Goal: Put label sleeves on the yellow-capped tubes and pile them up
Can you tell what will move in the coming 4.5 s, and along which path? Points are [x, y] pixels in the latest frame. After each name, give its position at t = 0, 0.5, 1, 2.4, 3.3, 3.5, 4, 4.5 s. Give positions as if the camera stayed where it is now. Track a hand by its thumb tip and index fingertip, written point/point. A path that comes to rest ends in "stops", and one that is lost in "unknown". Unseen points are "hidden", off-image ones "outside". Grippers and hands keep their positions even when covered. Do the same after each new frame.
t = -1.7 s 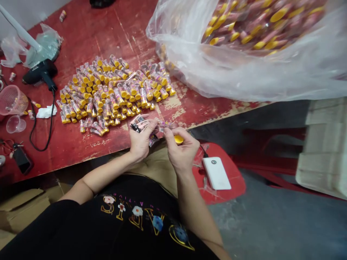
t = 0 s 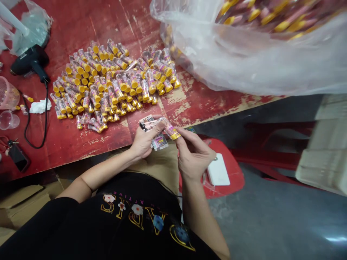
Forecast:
stack of printed label sleeves: [153, 131] [144, 125] [151, 105] [147, 118] [148, 126] [146, 126] [152, 129] [156, 132]
yellow-capped tube: hidden hidden [216, 64] [185, 122] [186, 131] [199, 134] [196, 132] [187, 138]
left hand: [167, 119]/[161, 118] [153, 115]/[150, 116] [163, 92]/[154, 98] [165, 108]/[157, 108] [162, 110]/[152, 124] [158, 108]/[151, 125] [165, 112]/[158, 125] [171, 121]/[164, 127]
right hand: [177, 136]/[180, 128] [217, 24]/[213, 22] [191, 68]/[194, 72] [164, 116]/[169, 115] [177, 122]/[173, 126] [205, 128]/[206, 112] [199, 132]/[213, 124] [187, 147]/[200, 138]

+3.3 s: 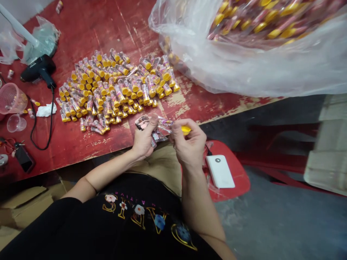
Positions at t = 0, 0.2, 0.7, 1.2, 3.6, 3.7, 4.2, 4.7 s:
stack of printed label sleeves: [149, 126] [146, 127] [152, 130] [156, 132] [145, 110] [147, 110] [144, 124] [140, 128]
yellow-capped tube: [184, 131] [196, 132] [194, 131] [186, 137] hidden hidden hidden hidden
yellow-capped tube: hidden hidden hidden hidden [256, 15] [195, 104] [183, 130] [177, 131]
left hand: [161, 111]/[152, 124] [158, 109]/[151, 126] [164, 113]/[159, 126] [170, 121]/[164, 127] [153, 98]/[149, 101] [156, 96]/[153, 99] [162, 115]/[155, 125] [156, 113]/[147, 124]
right hand: [176, 122]/[172, 127] [202, 126]/[202, 112] [197, 131]/[210, 123] [186, 146]/[198, 137] [227, 32]/[228, 40] [176, 97]/[177, 101] [160, 123]/[163, 129] unknown

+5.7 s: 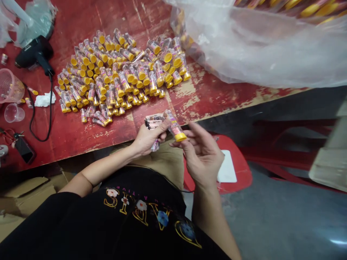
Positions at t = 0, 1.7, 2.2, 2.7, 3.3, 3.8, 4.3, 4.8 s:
stack of printed label sleeves: [155, 126] [153, 103] [148, 108] [142, 116] [147, 116] [146, 119] [149, 121] [151, 121]
yellow-capped tube: hidden hidden [191, 117] [191, 121] [201, 129] [191, 132] [182, 135] [186, 134]
left hand: [176, 119]/[165, 131] [169, 84]/[160, 95] [169, 99]/[160, 101] [159, 100]/[150, 110] [171, 107]/[159, 108] [163, 106]/[155, 109] [168, 111]/[160, 113] [172, 111]/[163, 115]
right hand: [178, 140]/[182, 127] outside [166, 113]/[170, 110] [179, 128]/[187, 110] [188, 132]/[195, 117] unknown

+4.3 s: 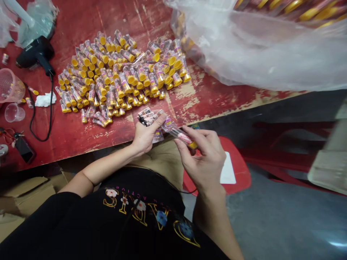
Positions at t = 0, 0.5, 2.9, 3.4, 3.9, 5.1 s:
stack of printed label sleeves: [150, 122] [152, 123] [150, 104] [148, 105] [148, 112] [160, 122]
yellow-capped tube: hidden hidden hidden [182, 119] [196, 119] [184, 117]
left hand: [168, 112]/[161, 115] [173, 113]/[164, 116] [161, 92]/[158, 91] [167, 97]/[158, 93] [171, 105]/[155, 98] [186, 119]/[175, 105]
right hand: [176, 141]/[180, 128] [181, 142]/[188, 130] outside [165, 117]/[169, 115] [171, 111]/[173, 110] [186, 135]/[192, 116]

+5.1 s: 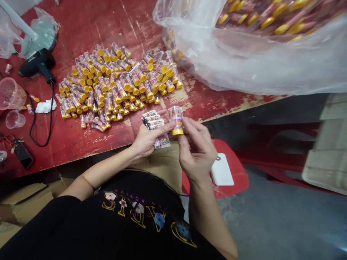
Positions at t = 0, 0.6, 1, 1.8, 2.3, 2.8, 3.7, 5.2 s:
stack of printed label sleeves: [155, 126] [145, 113] [142, 106] [147, 102] [142, 115] [138, 116] [153, 123] [144, 116]
yellow-capped tube: [177, 121] [161, 104] [162, 81] hidden hidden hidden hidden hidden
yellow-capped tube: hidden hidden hidden hidden [184, 123] [182, 130] [172, 120] [161, 87]
left hand: [178, 123]/[168, 110] [162, 103]/[152, 94] [151, 94]/[144, 90] [160, 92]/[156, 90] [161, 107]/[151, 105] [153, 102]/[146, 106] [178, 122]/[167, 121] [151, 103]/[150, 99]
right hand: [180, 138]/[184, 120] [167, 112]/[168, 104] [165, 87]/[164, 82] unknown

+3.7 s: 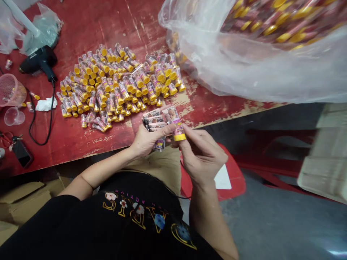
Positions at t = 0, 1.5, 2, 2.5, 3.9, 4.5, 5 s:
stack of printed label sleeves: [155, 126] [146, 118] [144, 118] [152, 99] [137, 123] [142, 122] [150, 126]
yellow-capped tube: [175, 123] [165, 90] hidden hidden hidden hidden hidden
yellow-capped tube: hidden hidden hidden hidden [183, 132] [177, 139] [181, 140]
left hand: [181, 126]/[170, 124] [154, 105]/[152, 101] [157, 110]/[150, 110] [174, 89]/[160, 94] [156, 115]/[145, 115] [158, 115]/[151, 112] [171, 122]/[159, 116]
right hand: [179, 140]/[181, 124] [169, 97]/[170, 94] outside [239, 37]/[235, 38] [166, 123]/[167, 123] [173, 145]/[179, 123] [181, 149]/[188, 128]

